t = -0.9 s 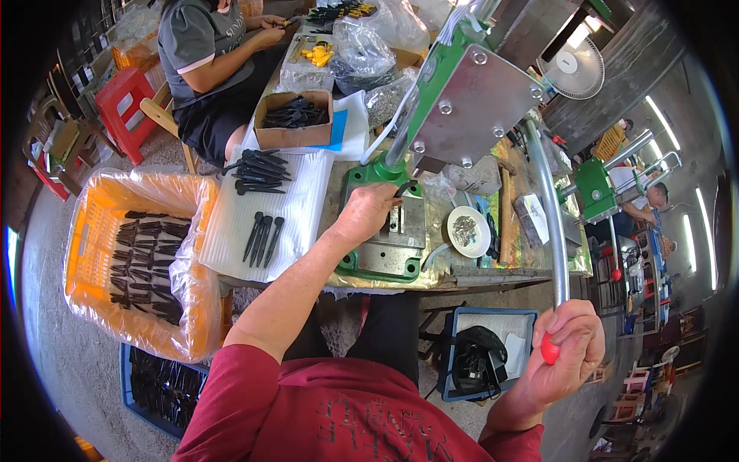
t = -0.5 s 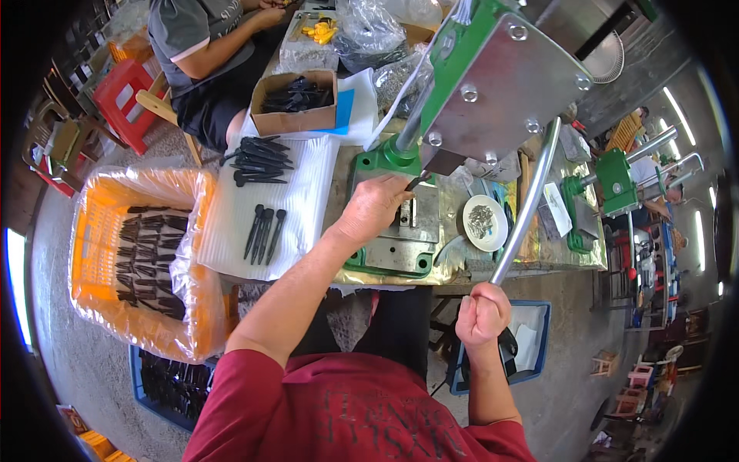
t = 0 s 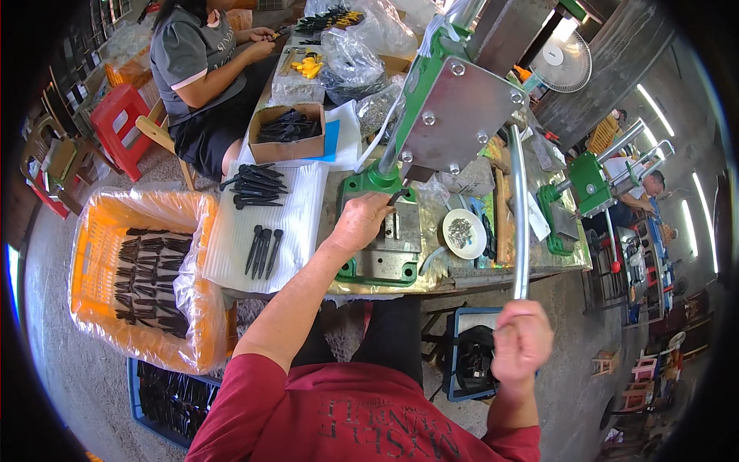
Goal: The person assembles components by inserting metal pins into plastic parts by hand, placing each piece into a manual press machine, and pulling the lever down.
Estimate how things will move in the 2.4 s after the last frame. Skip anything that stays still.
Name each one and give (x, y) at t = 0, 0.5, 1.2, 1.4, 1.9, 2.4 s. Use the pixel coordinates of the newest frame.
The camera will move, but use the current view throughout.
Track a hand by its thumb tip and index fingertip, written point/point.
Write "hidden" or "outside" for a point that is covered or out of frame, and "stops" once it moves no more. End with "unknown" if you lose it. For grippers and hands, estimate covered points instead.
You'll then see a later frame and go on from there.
metal press lever with red knob: (521, 222) (508, 223) (533, 230) (536, 231) (541, 225) (541, 225)
long black plastic part: (393, 200) (392, 200) (391, 196) (379, 184) (345, 201) (338, 206)
left hand: (388, 210)/(385, 203) (384, 206)/(385, 201) (390, 203)/(389, 195) (383, 190)/(383, 190) (350, 201)/(359, 202) (343, 206)/(352, 208)
right hand: (496, 323)/(504, 326) (463, 319)/(472, 318) (515, 347)/(517, 332) (536, 363)/(525, 325) (514, 306)/(503, 295) (455, 304)/(441, 302)

